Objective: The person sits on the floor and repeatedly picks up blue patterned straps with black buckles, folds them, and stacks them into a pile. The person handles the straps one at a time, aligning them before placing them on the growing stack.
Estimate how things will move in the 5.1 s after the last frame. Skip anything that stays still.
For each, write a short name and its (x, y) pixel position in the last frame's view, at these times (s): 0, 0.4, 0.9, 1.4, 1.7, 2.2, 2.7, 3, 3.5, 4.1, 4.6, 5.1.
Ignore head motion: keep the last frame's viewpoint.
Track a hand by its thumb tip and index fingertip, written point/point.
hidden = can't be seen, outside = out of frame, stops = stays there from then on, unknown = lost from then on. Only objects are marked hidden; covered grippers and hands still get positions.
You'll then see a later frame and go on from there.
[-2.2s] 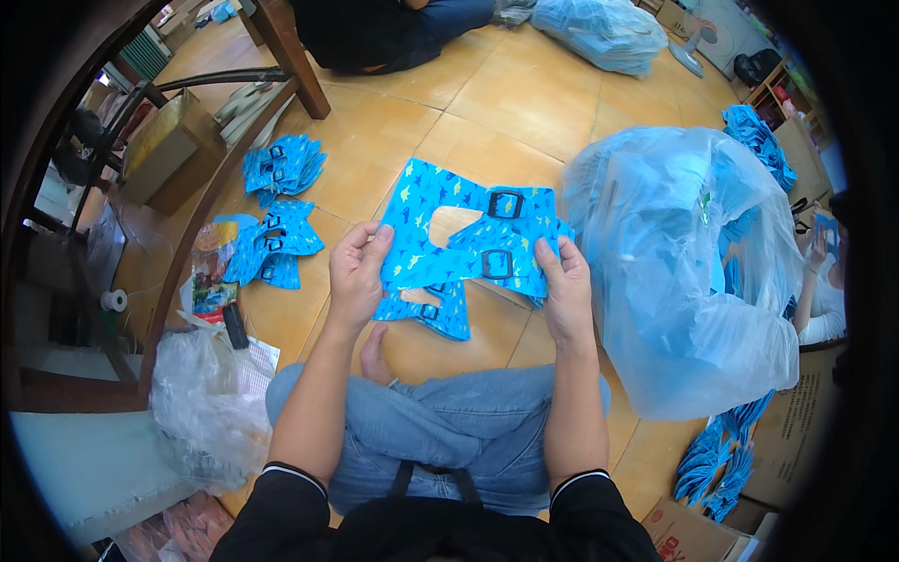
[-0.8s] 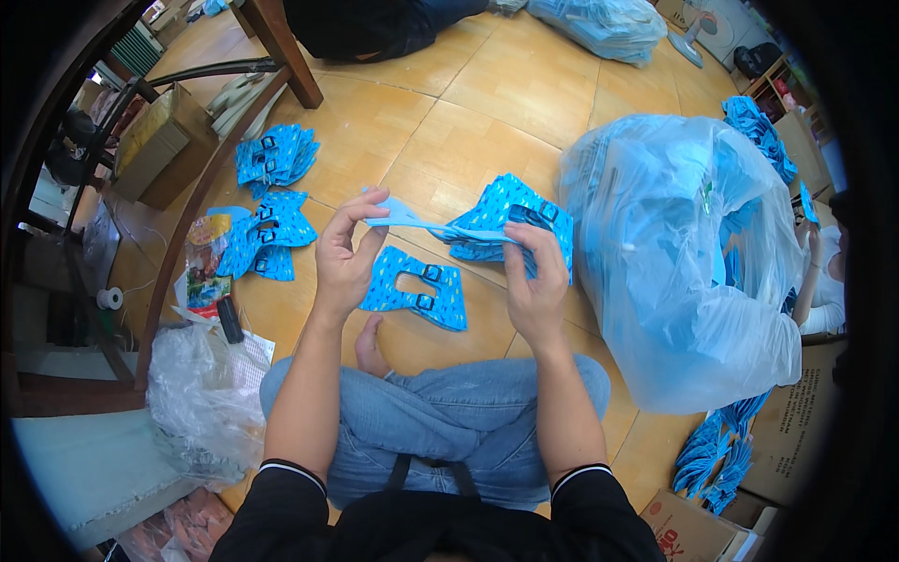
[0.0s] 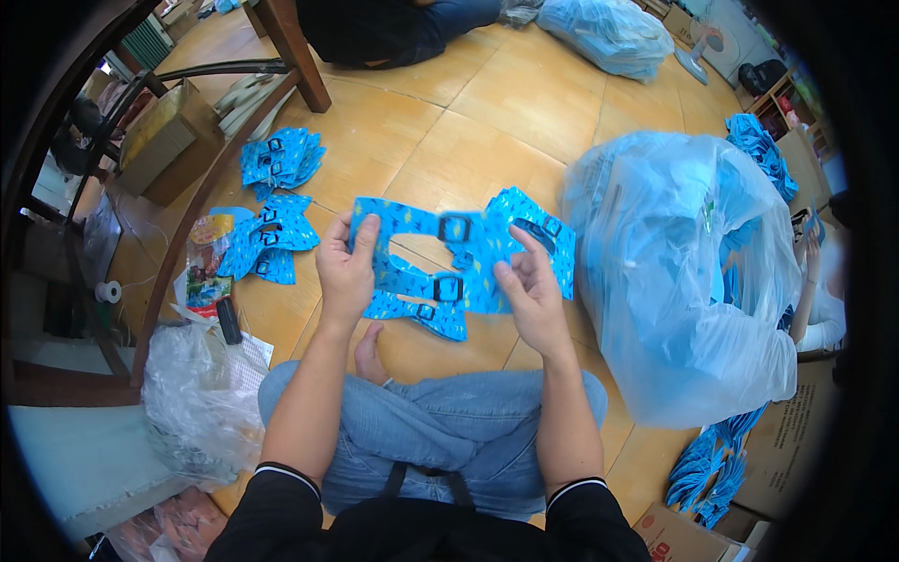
blue patterned strap with black buckles: (435, 257) (464, 207) (445, 211) (427, 257) (436, 278) (423, 269) (407, 248) (438, 216) (452, 233) (519, 232) (514, 226) hidden
stack of blue patterned straps: (531, 236) (531, 236) (531, 236) (531, 236) (531, 236) (531, 236) (531, 236) (531, 236) (531, 236) (531, 236) (504, 241) (612, 210)
left hand: (376, 220)/(376, 212) (395, 235)/(386, 206) (359, 221)/(364, 223) (345, 219)/(358, 228) (349, 217)/(363, 230) (332, 207)/(348, 219) (313, 206)/(338, 207) (325, 209)/(359, 204) (379, 230)/(378, 201) (386, 224)/(389, 216) (417, 244)/(416, 232) (428, 254)/(427, 242)
right hand: (504, 262)/(503, 241) (539, 248)/(517, 235) (554, 242)/(508, 239) (514, 253)/(532, 228) (500, 261)/(519, 229) (542, 242)/(535, 243) (501, 259)/(493, 259) (513, 259)/(503, 245) (518, 257)/(527, 224) (563, 250)/(578, 231) (523, 255)/(527, 228) (630, 218)/(605, 203)

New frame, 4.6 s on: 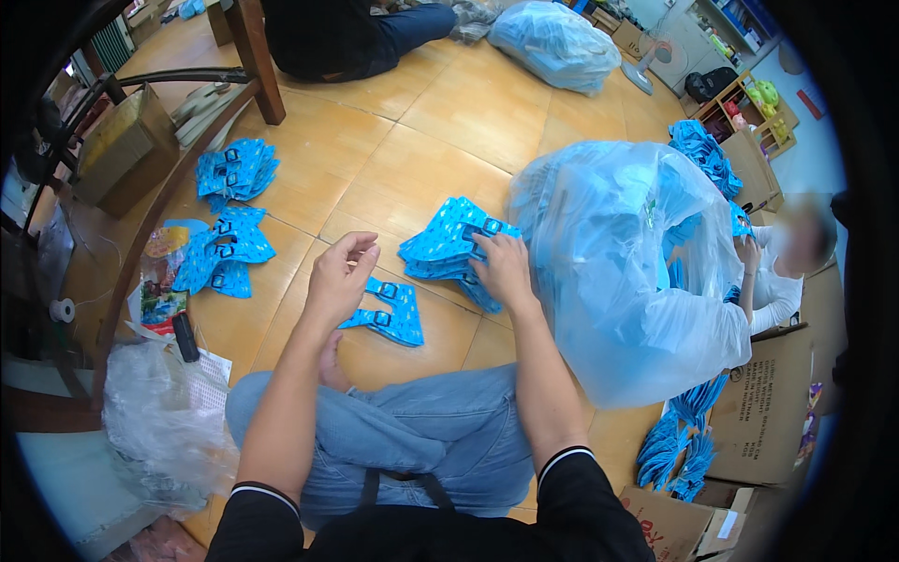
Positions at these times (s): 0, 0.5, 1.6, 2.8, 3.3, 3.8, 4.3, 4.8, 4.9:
stack of blue patterned straps: (462, 242) (564, 207) (548, 208) (554, 213) (494, 213) (479, 216) (555, 228) (470, 245) (468, 242)
left hand: (376, 250)/(374, 239) (388, 258)/(386, 248) (388, 261)/(384, 249) (397, 271)/(393, 258) (400, 278)/(395, 264) stops
right hand: (474, 259)/(477, 234) (577, 218)/(553, 206) (556, 215)/(554, 194) (558, 224)/(551, 192) (493, 246)/(495, 227) (491, 245)/(495, 227) (562, 229)/(549, 200) (465, 274)/(472, 254) (467, 270)/(474, 250)

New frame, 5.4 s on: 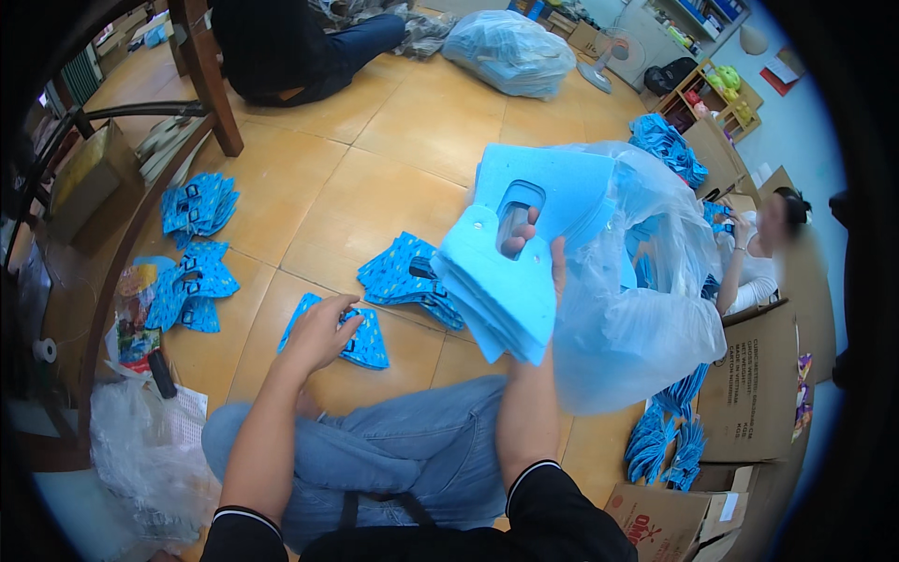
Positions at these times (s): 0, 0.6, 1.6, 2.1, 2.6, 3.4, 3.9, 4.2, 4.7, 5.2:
blue patterned strap with black buckles: (350, 334) (335, 332) (339, 292) (381, 258) (373, 263) (358, 286) (356, 285) (367, 273) (352, 266) (364, 290)
stack of blue patterned straps: (523, 239) (430, 239) (437, 264) (425, 259) stops
left hand: (360, 320)/(355, 301) (347, 359)/(350, 337) (346, 342)/(339, 307) (343, 291)/(325, 257) (296, 261)/(306, 268) (297, 262)/(304, 263) (295, 263)/(305, 260) (302, 276)/(305, 269) (301, 276)/(300, 261) (346, 292)/(324, 249)
right hand: (560, 242)/(525, 212) (434, 275)/(436, 251) (428, 283)/(445, 257) (428, 257)/(427, 244) (446, 246)/(436, 263) (414, 270)/(411, 283) (423, 253)/(411, 267) (432, 261)/(430, 256) (427, 264)/(426, 254) (402, 277)/(396, 273)

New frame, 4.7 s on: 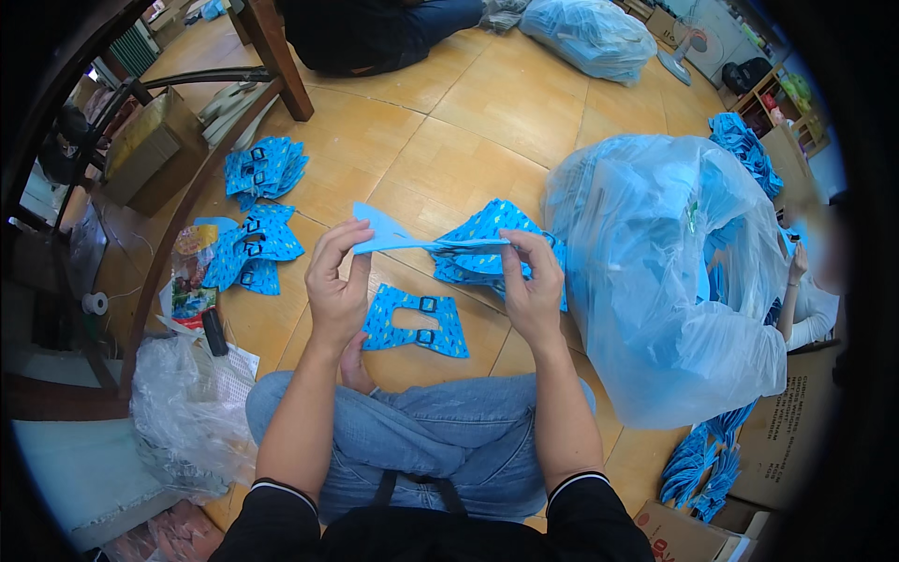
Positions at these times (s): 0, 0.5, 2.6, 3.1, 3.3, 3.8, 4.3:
blue patterned strap with black buckles: (426, 243) (437, 269) (445, 212) (445, 217) (439, 222) (437, 236) (449, 261)
left hand: (369, 248)/(370, 233) (416, 269)/(396, 222) (365, 235)/(376, 223) (353, 229)/(363, 213) (328, 226)/(369, 220) (319, 226)/(365, 231) (360, 225)/(371, 245)
right hand: (506, 248)/(506, 237) (478, 259)/(472, 254) (517, 250)/(505, 239) (526, 237)/(520, 220) (554, 232)/(525, 221) (557, 231)/(521, 224) (548, 227)/(529, 261)

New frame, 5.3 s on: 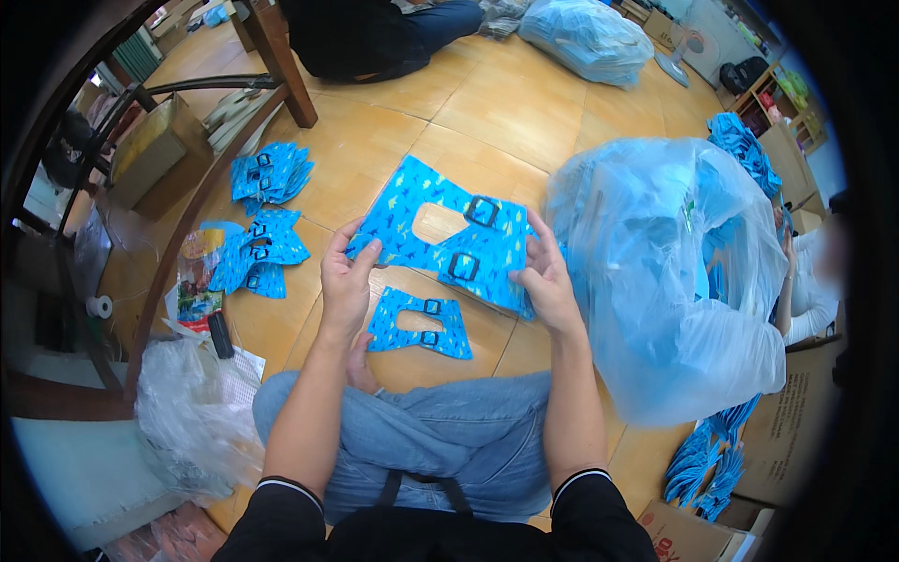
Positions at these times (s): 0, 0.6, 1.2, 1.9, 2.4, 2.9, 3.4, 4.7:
blue patterned strap with black buckles: (442, 232) (451, 240) (523, 241) (522, 228) (528, 249) (506, 239) stops
blue patterned strap with black buckles: (420, 323) (420, 323) (420, 323) (422, 321) (426, 292) (452, 255) (443, 252) (430, 260)
left hand: (376, 239)/(365, 217) (382, 244)/(376, 223) (412, 261)/(409, 240) (408, 335)/(416, 325) (410, 309)/(415, 295) (425, 289)/(419, 241) (374, 238)/(386, 237) (359, 241)/(363, 236)
right hand: (521, 245)/(518, 224) (533, 235)/(526, 230) (562, 274)/(565, 260) (542, 266)/(550, 249) (525, 277)/(532, 256) (480, 262)/(479, 239) (513, 261)/(507, 248) (509, 263)/(507, 251)

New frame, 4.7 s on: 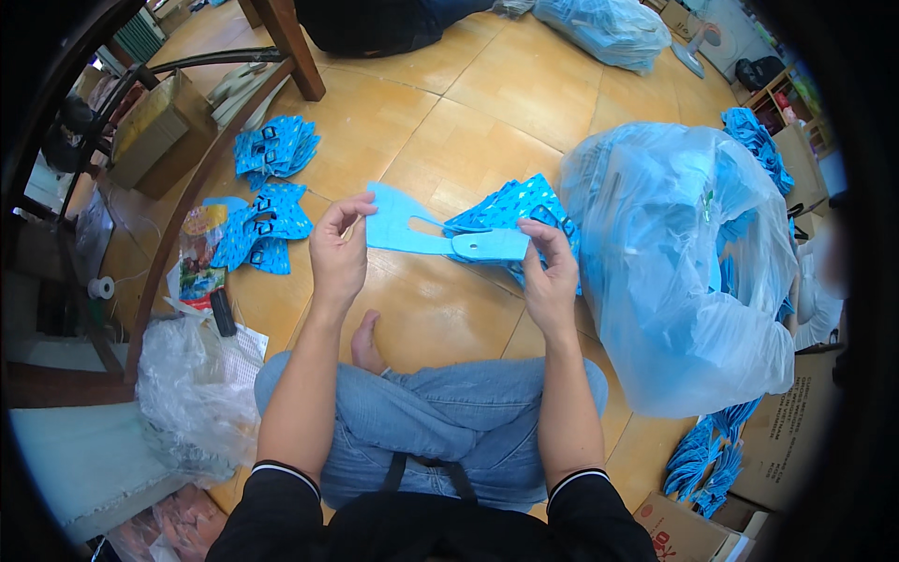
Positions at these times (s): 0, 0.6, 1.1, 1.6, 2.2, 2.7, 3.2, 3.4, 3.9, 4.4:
blue patterned strap with black buckles: (444, 236) (453, 232) (453, 198) (454, 213) (456, 283) (450, 302) (451, 273) (445, 248) (458, 227) (558, 165)
left hand: (368, 215)/(373, 209) (376, 212)/(376, 199) (372, 216)/(385, 215) (384, 219)/(388, 201) (425, 242)/(431, 236) (443, 264)/(447, 250) (414, 231)/(418, 225) (387, 207)/(392, 205) (408, 224)/(413, 216) (442, 203)/(475, 203)
right hand: (525, 242)/(523, 229) (522, 239)/(523, 231) (547, 233)/(532, 215) (564, 225)/(528, 226) (476, 271)/(482, 237) (462, 292)/(458, 246) (485, 261)/(496, 231) (503, 251)/(503, 225) (474, 279)/(489, 242) (582, 217)/(576, 191)

